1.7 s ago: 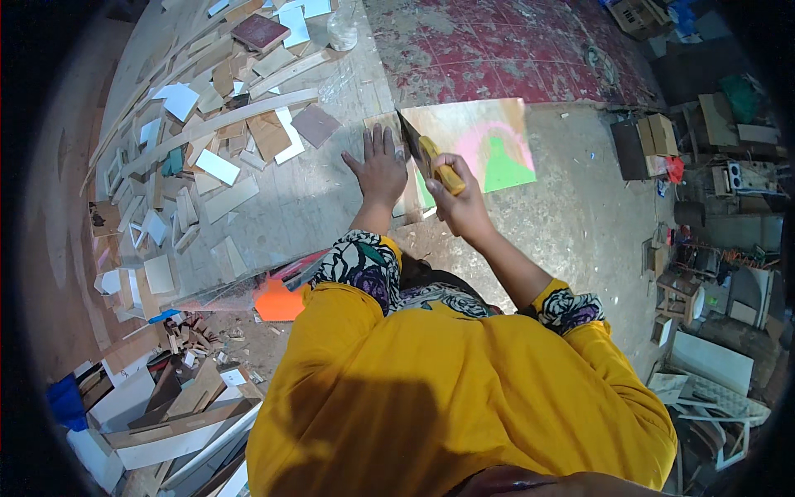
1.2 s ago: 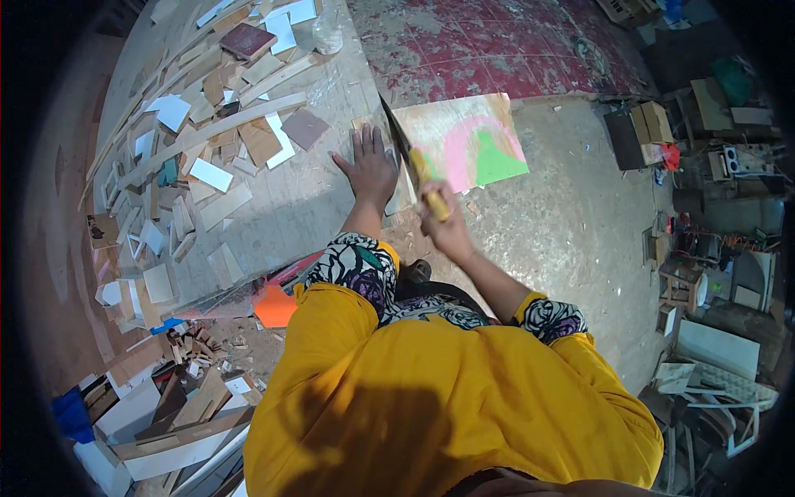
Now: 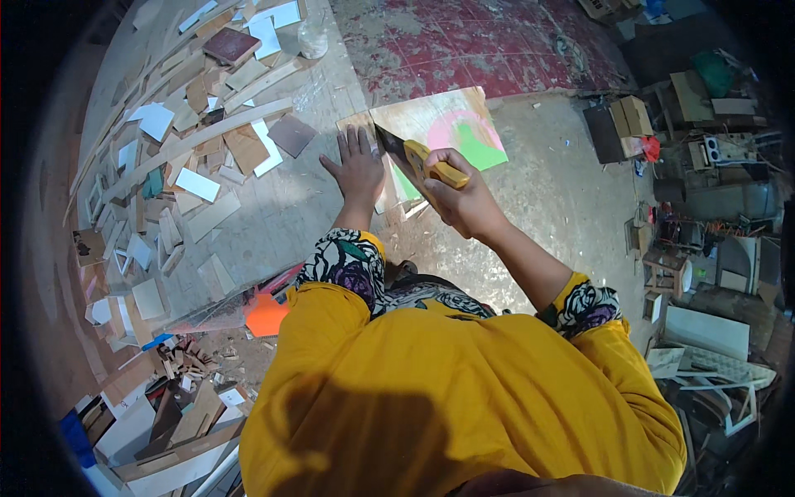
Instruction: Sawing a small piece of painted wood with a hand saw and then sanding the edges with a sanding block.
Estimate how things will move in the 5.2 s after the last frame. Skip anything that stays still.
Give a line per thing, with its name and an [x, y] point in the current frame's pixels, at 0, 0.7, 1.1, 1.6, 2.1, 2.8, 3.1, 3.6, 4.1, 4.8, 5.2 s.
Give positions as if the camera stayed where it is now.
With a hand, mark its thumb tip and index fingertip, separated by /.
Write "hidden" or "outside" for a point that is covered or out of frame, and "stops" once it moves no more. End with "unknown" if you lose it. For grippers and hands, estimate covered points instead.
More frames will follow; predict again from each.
hand saw with yellow handle: [411, 157] [405, 159] [405, 158] [401, 153] [399, 153] [405, 160] [400, 172] [400, 173] [423, 194] [422, 184] [412, 170]
pale rectangular wood panel: [381, 190] [381, 190] [381, 190] [370, 203] [309, 205] stops
right hand: [426, 183]/[430, 166] [415, 162]/[419, 148] [415, 176]/[421, 161] [409, 171]/[413, 158] [407, 172]/[412, 160] [415, 195]/[418, 178] [416, 226]/[420, 210] [414, 233]/[419, 217] [441, 254]/[447, 238] [446, 234]/[448, 214] [433, 213]/[437, 193]

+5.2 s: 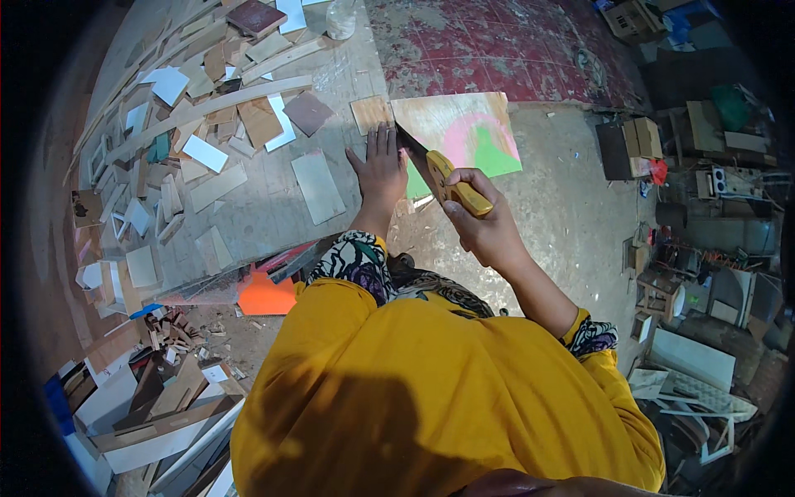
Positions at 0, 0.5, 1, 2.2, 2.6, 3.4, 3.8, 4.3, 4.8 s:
hand saw with yellow handle: [430, 163] [439, 183] [443, 165] [424, 165] [417, 182] [449, 210] [438, 179] [437, 173] [428, 152]
right hand: [446, 208]/[452, 189] [458, 243]/[462, 224] [464, 203]/[470, 184] [434, 228]/[440, 211] [422, 249]/[426, 235] [464, 278]/[470, 263] [451, 226]/[456, 210] [453, 220]/[459, 203] [448, 186]/[451, 169]

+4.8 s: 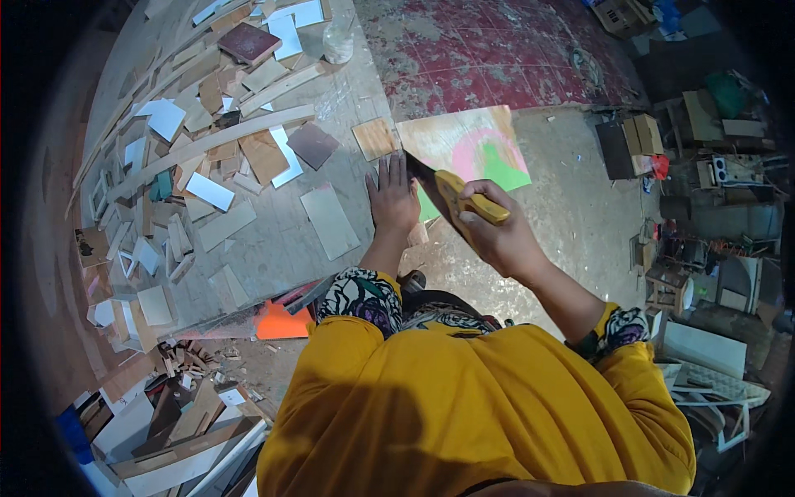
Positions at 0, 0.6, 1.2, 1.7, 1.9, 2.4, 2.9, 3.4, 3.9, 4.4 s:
hand saw with yellow handle: [439, 186] [440, 221] [442, 188] [443, 189] [433, 186] [425, 208] [440, 212] [428, 190] [438, 196] [469, 212]
left hand: [413, 182]/[400, 156] [406, 180]/[394, 156] [404, 191]/[395, 168] [408, 195]/[398, 171] [407, 193]/[396, 168] [399, 191]/[393, 163] [406, 185]/[395, 163] [409, 191]/[398, 167] [410, 190]/[397, 167] [413, 205]/[401, 190]
right hand: [460, 219]/[463, 202] [458, 279]/[461, 266] [462, 213]/[464, 196] [460, 214]/[461, 196] [450, 203]/[453, 187] [437, 268]/[441, 249] [456, 256]/[462, 241] [439, 225]/[443, 205] [452, 233]/[457, 214] [484, 261]/[490, 246]

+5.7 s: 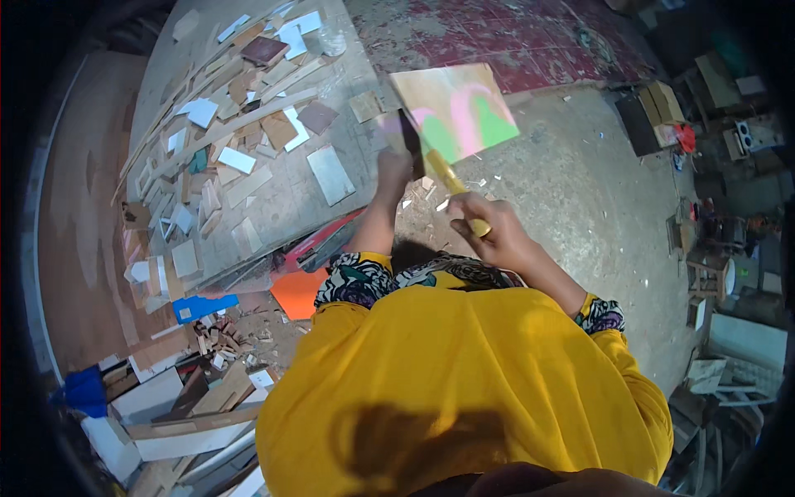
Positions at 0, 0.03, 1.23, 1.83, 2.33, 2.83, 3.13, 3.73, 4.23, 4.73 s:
hand saw with yellow handle: [429, 154] [431, 151] [336, 148] [302, 163] [425, 47] [321, 99] [304, 120] [278, 111] stops
plywood board painted pink and green: [448, 119] [447, 121] [357, 132] [334, 150] [333, 199] [251, 207] [204, 196] [240, 124] [369, 128] [344, 185]
left hand: [399, 154]/[400, 154] [405, 152]/[406, 155] [312, 168]/[317, 157] [301, 185]/[305, 176] [273, 221]/[280, 212] [198, 253]/[203, 241] [176, 276]/[176, 263] [182, 191]/[200, 161] [298, 140]/[293, 134] [287, 160]/[278, 162]
right hand: [450, 228]/[452, 216] [455, 223]/[457, 211] [380, 141]/[387, 138] [328, 177]/[336, 173] [510, 56]/[504, 38] [361, 155]/[340, 145] [341, 162]/[322, 159] [285, 132]/[261, 114] [403, 147]/[404, 140] [398, 149]/[426, 128]

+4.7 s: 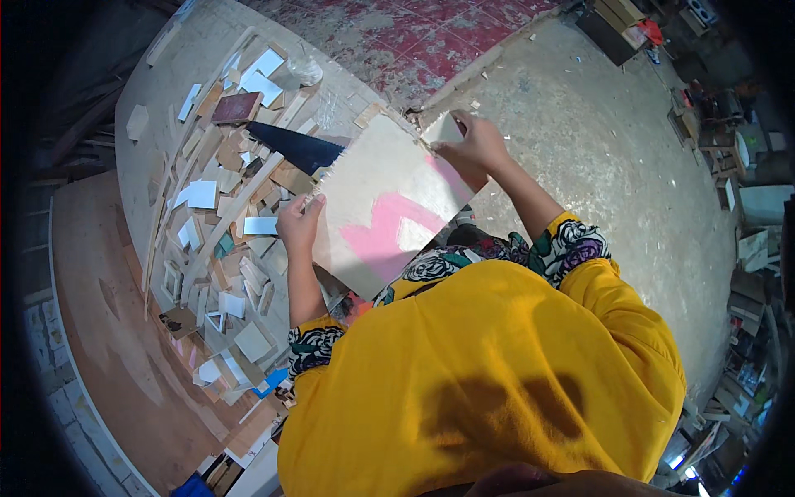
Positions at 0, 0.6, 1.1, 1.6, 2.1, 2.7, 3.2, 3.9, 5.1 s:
hand saw with yellow handle: [318, 154] [317, 150] [309, 156] [399, 111] [491, 163] [487, 161] [487, 156] [469, 130] [446, 138]
plywood board painted pink and green: [393, 201] [299, 250] [287, 261] [359, 224] [412, 188] [396, 180] [385, 177] stops
left hand: [321, 198]/[311, 204] [248, 291]/[252, 293] [237, 307]/[245, 312] [288, 242]/[286, 248] [355, 174]/[341, 175] [433, 173]/[407, 146] unknown
right hand: [438, 149]/[453, 118] [397, 188]/[390, 167] [369, 195]/[362, 184] [471, 150]/[468, 136] [527, 218]/[529, 218] [521, 219]/[529, 223] [524, 216]/[526, 218] [495, 155]/[500, 161] [503, 161]/[508, 170]

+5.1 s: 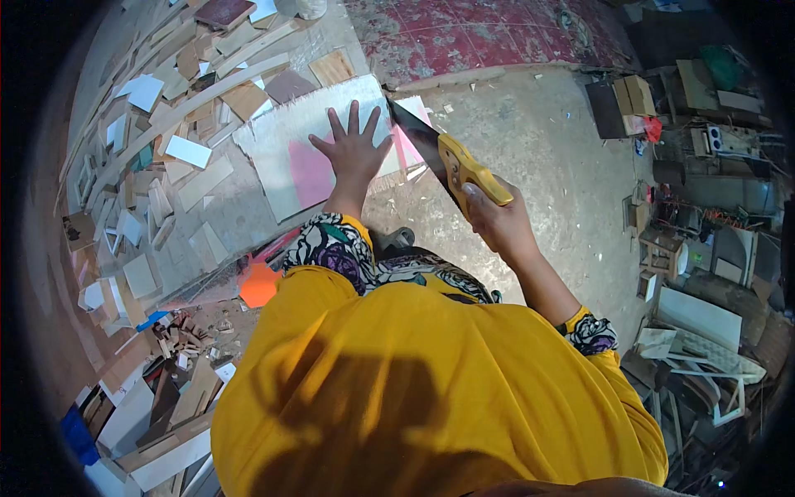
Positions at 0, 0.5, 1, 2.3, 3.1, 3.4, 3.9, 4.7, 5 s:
hand saw with yellow handle: [439, 149] [437, 145] [411, 119] [403, 134] [401, 154] [441, 184] [449, 159] [418, 118] [405, 118]
right hand: [463, 183]/[463, 193] [461, 186]/[465, 194] [427, 144]/[430, 153] [411, 187]/[418, 187] [408, 225]/[417, 215] [463, 245]/[464, 242] [481, 208]/[483, 219] [428, 146]/[429, 155] [412, 152]/[419, 158]

